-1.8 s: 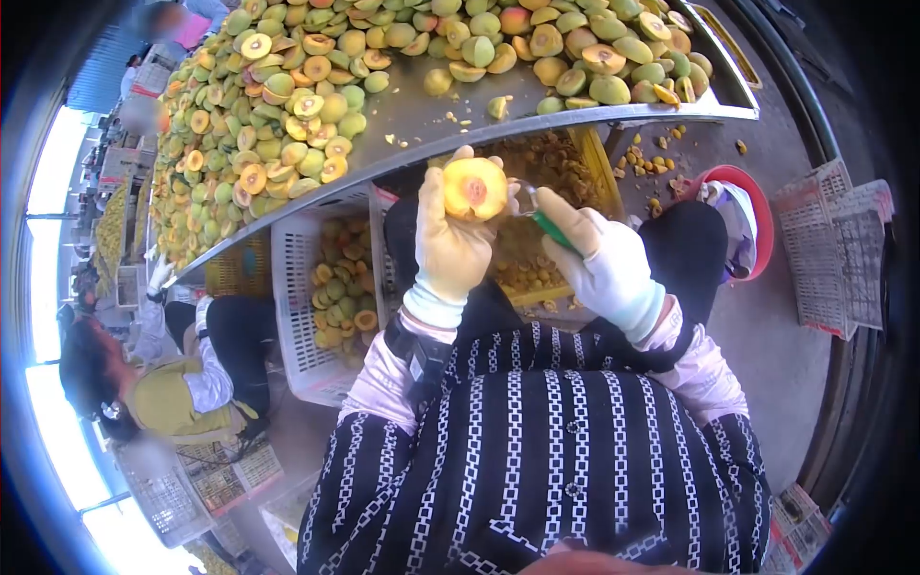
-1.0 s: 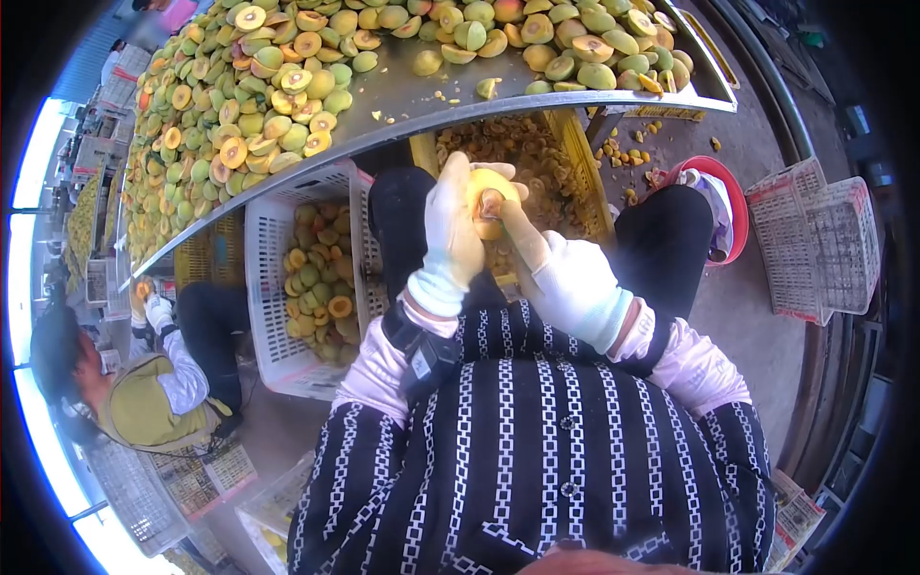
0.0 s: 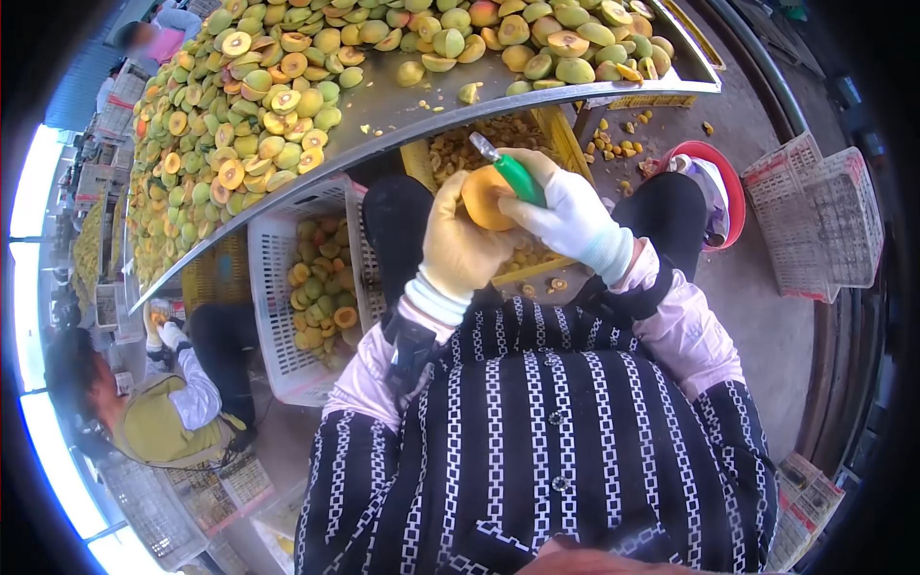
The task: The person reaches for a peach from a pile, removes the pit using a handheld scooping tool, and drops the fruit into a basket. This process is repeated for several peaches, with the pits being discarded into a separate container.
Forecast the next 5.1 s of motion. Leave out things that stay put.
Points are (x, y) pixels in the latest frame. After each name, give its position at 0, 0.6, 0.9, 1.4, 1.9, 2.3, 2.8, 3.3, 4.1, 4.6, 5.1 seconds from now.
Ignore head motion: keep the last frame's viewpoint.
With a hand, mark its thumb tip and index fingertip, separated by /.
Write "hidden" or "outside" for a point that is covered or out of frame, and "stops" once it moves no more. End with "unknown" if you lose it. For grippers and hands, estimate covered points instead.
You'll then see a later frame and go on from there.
green-handled pitting tool: (515, 175) (542, 208) (531, 219) (503, 239) (507, 229) (498, 233) (499, 240) (543, 191) (560, 204) (568, 210) (544, 225)
orange-yellow peach half: (489, 198) (500, 194) (499, 200) (482, 202) (478, 205) (478, 204) (475, 203) (476, 200) (483, 216) (501, 227) (502, 218)
peach pit with flesh: hidden hidden hidden hidden hidden hidden hidden (528, 166) (536, 183) (537, 192) hidden
left hand: (459, 173)/(503, 166) (471, 185)/(484, 144) (460, 184)/(480, 152) (438, 177)/(471, 160) (442, 171)/(482, 168) (440, 171)/(481, 173) (437, 171)/(481, 173) (435, 177)/(471, 171) (450, 198)/(493, 194) (472, 199)/(507, 195) (511, 201)/(502, 190)
right hand: (506, 205)/(505, 157) (539, 229)/(546, 186) (527, 237)/(539, 215) (498, 263)/(511, 244) (501, 249)/(518, 228) (501, 262)/(508, 243) (492, 274)/(499, 274) (532, 203)/(541, 212) (558, 215)/(558, 220) (566, 220)/(572, 197) (553, 238)/(560, 226)

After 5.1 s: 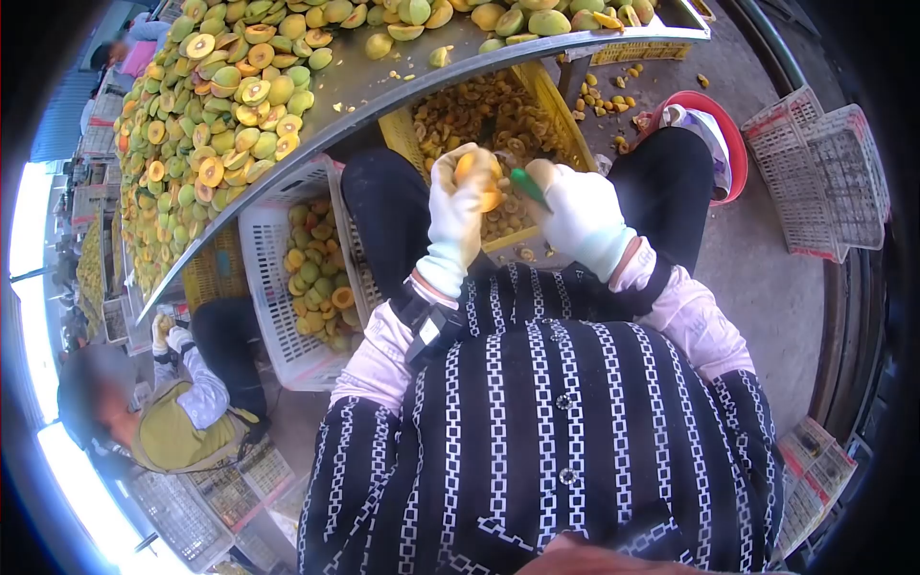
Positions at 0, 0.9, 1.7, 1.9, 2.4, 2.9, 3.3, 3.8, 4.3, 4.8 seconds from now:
green-handled pitting tool: (525, 184) (538, 203) (544, 156) (507, 193) (564, 129) (530, 136) (529, 129) (502, 143) (466, 218) (477, 191)
orange-yellow peach half: (479, 180) (495, 207) (479, 221) (471, 215) (348, 239) hidden hidden hidden hidden hidden
green-skinned peach half: (413, 9) (413, 9) (413, 9) (413, 9) (413, 9) (413, 9) (387, 20) (369, 107) (407, 156) (433, 178)
left hand: (485, 161)/(476, 151) (500, 210)/(502, 188) (486, 219)/(489, 199) (475, 220)/(478, 196) (347, 244)/(349, 219) (412, 17)/(392, 4) (380, 17)/(370, 11) (330, 113)/(359, 90) (368, 135)/(405, 108) (387, 145)/(437, 131)
right hand: (535, 197)/(543, 184) (531, 217)/(520, 183) (544, 167)/(539, 140) (503, 209)/(490, 181) (562, 141)/(567, 125) (537, 144)/(542, 138) (537, 136)/(541, 130) (506, 164)/(490, 125) (491, 234)/(455, 198) (511, 213)/(466, 166)

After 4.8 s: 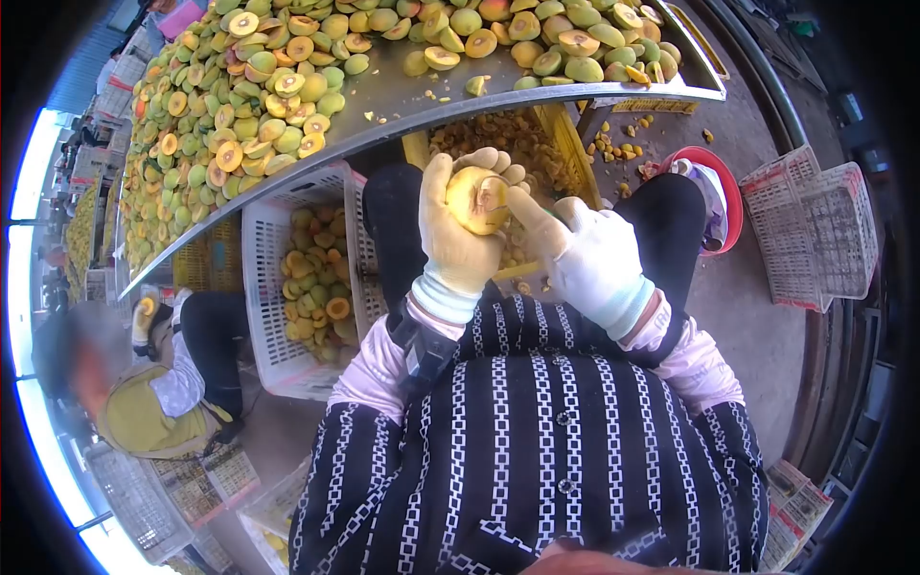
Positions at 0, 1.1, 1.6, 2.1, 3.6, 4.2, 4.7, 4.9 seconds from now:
green-handled pitting tool: (517, 218) (491, 225) (506, 225) (510, 234) (549, 203) (573, 184) (554, 188) (552, 189)
green-skinned peach half: (477, 200) (471, 203) (482, 210) (487, 203) (503, 207) (432, 210) hidden hidden
left hand: (439, 161)/(487, 156) (439, 152)/(489, 170) (451, 167)/(490, 176) (451, 164)/(499, 174) (477, 180)/(495, 179) (422, 191)/(433, 173) (422, 74)/(390, 56) (456, 62)/(431, 38)
right hand: (543, 243)/(514, 194) (511, 262)/(484, 207) (518, 246)/(515, 217) (514, 262)/(516, 238) (546, 216)/(550, 185) (570, 192)/(572, 166) (557, 197)/(558, 184) (557, 197)/(558, 189)

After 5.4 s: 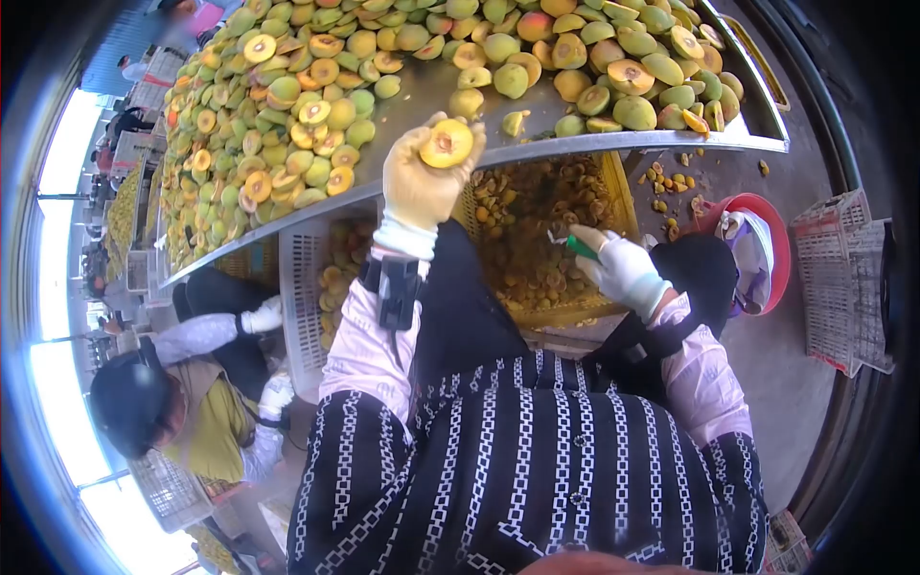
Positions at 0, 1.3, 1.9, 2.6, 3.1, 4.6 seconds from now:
green-handled pitting tool: (579, 247) (515, 350) (521, 336) (575, 270) (578, 258) (575, 311)
yellow-green peach half: (447, 142) (492, 315) (497, 309) (483, 279) (534, 280) (532, 294)
peach pit with flesh: hidden hidden hidden (568, 243) (567, 220) hidden
left hand: (423, 131)/(442, 114) (476, 251)/(531, 288) (455, 271)/(501, 275) (442, 242)/(478, 239) (502, 287)/(514, 253) (528, 292)/(527, 263)
right hand: (583, 262)/(575, 229) (522, 367)/(504, 326) (514, 355)/(529, 338) (554, 297)/(573, 287) (549, 282)/(557, 256) (563, 326)/(578, 304)

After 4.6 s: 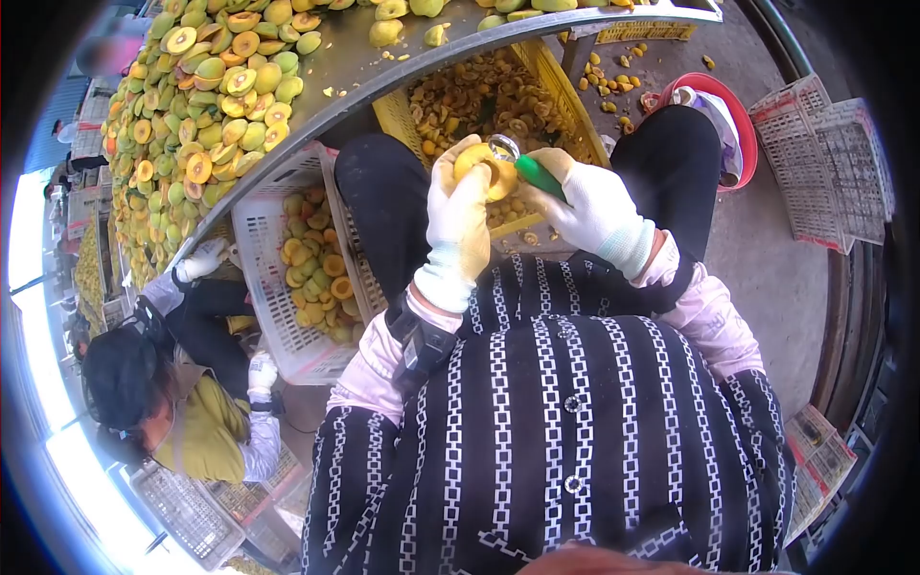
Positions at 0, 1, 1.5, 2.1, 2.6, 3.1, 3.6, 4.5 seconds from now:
green-handled pitting tool: (536, 174) (568, 115) (547, 114) (529, 111) (468, 172) (469, 207) (484, 195) (547, 127)
yellow-green peach half: (486, 171) (382, 201) hidden hidden hidden hidden hidden hidden
yellow peach half: (387, 32) (387, 32) (387, 32) (342, 81) (428, 156) (431, 180) (444, 177) (423, 145)
left hand: (480, 167)/(473, 142) (381, 194)/(373, 165) (379, 30)/(350, 24) (306, 74)/(354, 47) (372, 128)/(439, 107) (372, 141)/(440, 144) (420, 129)/(467, 146) (379, 133)/(416, 119)
right hand: (527, 192)/(538, 168) (565, 129)/(577, 118) (547, 125)/(562, 123) (533, 126)/(518, 93) (490, 198)/(460, 135) (492, 240)/(469, 183) (499, 213)/(493, 176) (546, 139)/(546, 150)

